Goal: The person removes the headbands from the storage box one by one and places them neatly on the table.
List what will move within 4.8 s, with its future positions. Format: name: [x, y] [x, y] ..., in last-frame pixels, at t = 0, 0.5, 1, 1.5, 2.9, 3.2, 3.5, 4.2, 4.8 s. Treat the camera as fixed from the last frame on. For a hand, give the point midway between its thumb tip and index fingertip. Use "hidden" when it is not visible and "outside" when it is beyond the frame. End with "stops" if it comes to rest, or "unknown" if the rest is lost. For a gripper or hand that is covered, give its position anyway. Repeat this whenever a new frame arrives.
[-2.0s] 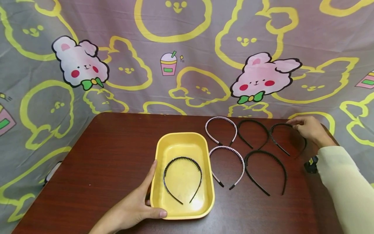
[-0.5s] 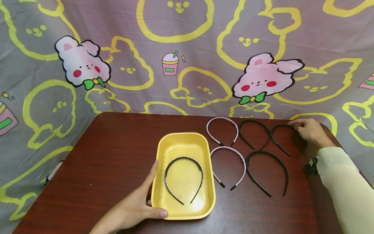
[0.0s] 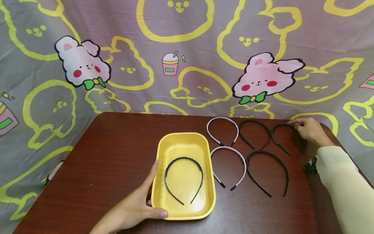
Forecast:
right hand: [293, 124] [295, 124] [293, 122] [283, 120] [248, 130] [240, 133] [231, 137] [206, 150] [191, 155]

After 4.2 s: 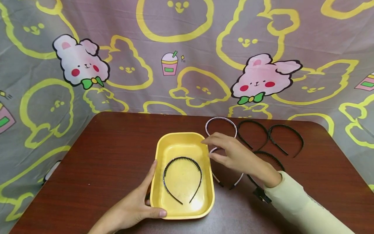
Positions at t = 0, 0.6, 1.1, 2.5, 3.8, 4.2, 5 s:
black toothed headband with blue decoration: [182, 179] [182, 179] [182, 179] [183, 179] [183, 177] [183, 175] [187, 165]
right hand: [205, 150] [190, 155] [184, 156] [181, 160] [183, 157] [181, 155] [185, 144]

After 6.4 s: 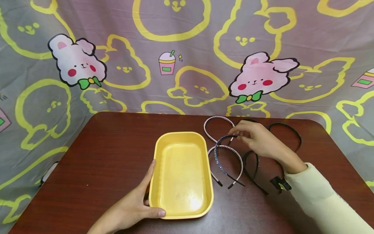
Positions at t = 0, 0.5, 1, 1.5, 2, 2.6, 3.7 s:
black toothed headband with blue decoration: [237, 159] [255, 160] [272, 162] [291, 169] [303, 175] [309, 177] [305, 176]
right hand: [235, 136] [253, 138] [270, 141] [285, 149] [295, 154] [300, 155] [296, 154]

